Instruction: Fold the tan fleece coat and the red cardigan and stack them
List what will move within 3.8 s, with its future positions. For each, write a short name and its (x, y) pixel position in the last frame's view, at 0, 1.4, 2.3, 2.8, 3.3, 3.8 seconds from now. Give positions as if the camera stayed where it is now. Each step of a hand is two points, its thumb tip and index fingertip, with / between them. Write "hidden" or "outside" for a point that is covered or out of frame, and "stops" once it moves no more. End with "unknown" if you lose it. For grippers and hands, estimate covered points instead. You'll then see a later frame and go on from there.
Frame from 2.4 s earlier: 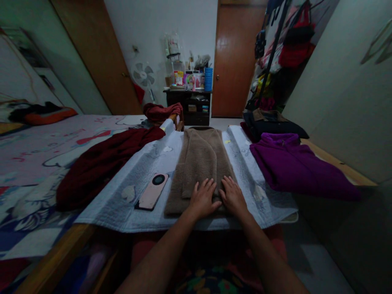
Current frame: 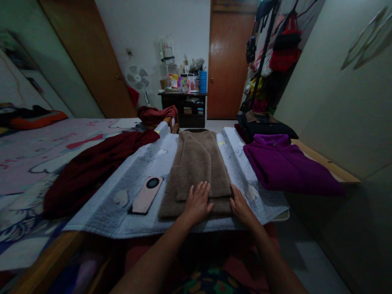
left hand: (211, 203)/(211, 186) (209, 210)/(200, 187) (180, 208)/(176, 194) (181, 191)/(179, 180) (189, 194)/(186, 182) (186, 197)/(187, 182)
right hand: (232, 200)/(229, 184) (207, 190)/(203, 182) (207, 190)/(203, 183) (206, 188)/(203, 185) (194, 190)/(200, 178) (204, 190)/(205, 181)

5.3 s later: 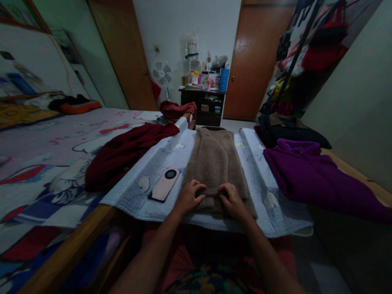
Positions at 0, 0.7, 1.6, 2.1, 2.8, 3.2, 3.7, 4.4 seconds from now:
left hand: (204, 195)/(207, 189) (203, 188)/(206, 189) (203, 183)/(204, 187) (208, 187)/(205, 187) (204, 183)/(204, 188) (203, 183)/(204, 188) (208, 188)/(205, 189) (203, 193)/(213, 181)
right hand: (223, 196)/(216, 192) (220, 188)/(216, 188) (222, 188)/(220, 187) (219, 185)/(220, 187) (211, 183)/(211, 184) (215, 180)/(212, 184) (223, 197)/(212, 191) (233, 199)/(223, 191)

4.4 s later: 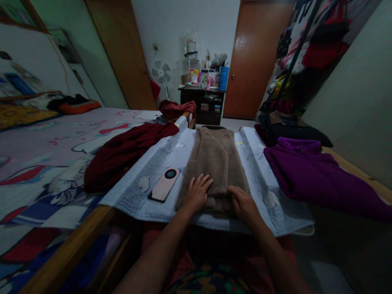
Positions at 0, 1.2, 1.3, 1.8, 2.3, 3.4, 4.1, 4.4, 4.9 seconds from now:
left hand: (204, 193)/(213, 181) (205, 191)/(203, 173) (205, 186)/(201, 171) (206, 169)/(205, 161) (215, 177)/(209, 163) (210, 148)/(210, 144) (212, 138)/(206, 134) (212, 137)/(206, 133) (213, 147)/(212, 142)
right hand: (233, 199)/(224, 191) (215, 182)/(215, 172) (215, 182)/(215, 172) (215, 182)/(215, 173) (211, 159)/(211, 152) (212, 154)/(212, 146) (212, 154)/(211, 147) (212, 154)/(211, 147) (216, 153)/(216, 146)

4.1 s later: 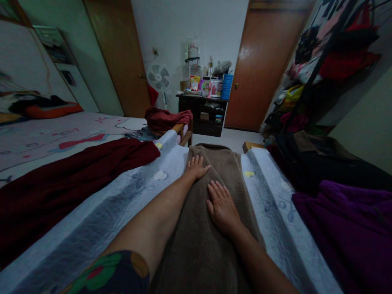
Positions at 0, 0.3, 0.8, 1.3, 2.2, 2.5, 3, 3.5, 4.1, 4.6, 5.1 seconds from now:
left hand: (210, 165)/(201, 157) (211, 162)/(202, 155) (210, 185)/(210, 174) unknown
right hand: (208, 201)/(207, 186) (208, 201)/(207, 186) (215, 200)/(215, 184) (221, 177)/(222, 171) (223, 164)/(227, 158) (225, 170)/(227, 164) (232, 205)/(232, 191) (239, 274)/(233, 240) outside outside outside

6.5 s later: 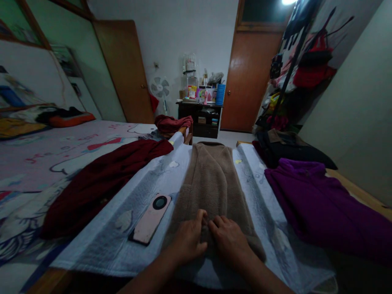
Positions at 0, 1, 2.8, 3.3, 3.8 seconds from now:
tan fleece coat: (213, 185) (212, 192) (229, 170) (222, 160) (216, 161)
left hand: (202, 244)/(207, 219) (225, 191)/(230, 184) unknown
right hand: (214, 234)/(210, 231) (217, 230)/(212, 228) (224, 150)/(225, 149) (219, 133)/(219, 132) (214, 134)/(214, 137)

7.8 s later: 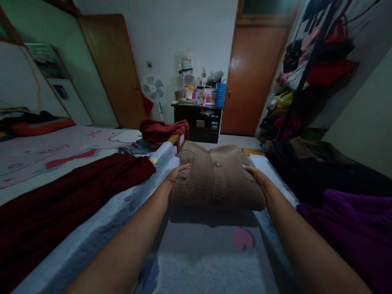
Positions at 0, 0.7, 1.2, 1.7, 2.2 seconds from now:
tan fleece coat: (216, 176) (222, 287) outside stops
left hand: (191, 166)/(197, 169) (157, 253)/(172, 241) (161, 287)/(150, 251) (174, 243)/(171, 230) (191, 270)/(191, 237)
right hand: (242, 167)/(237, 167) (294, 264)/(272, 225) outside/(278, 264) (261, 252)/(263, 230) (237, 285)/(232, 244)

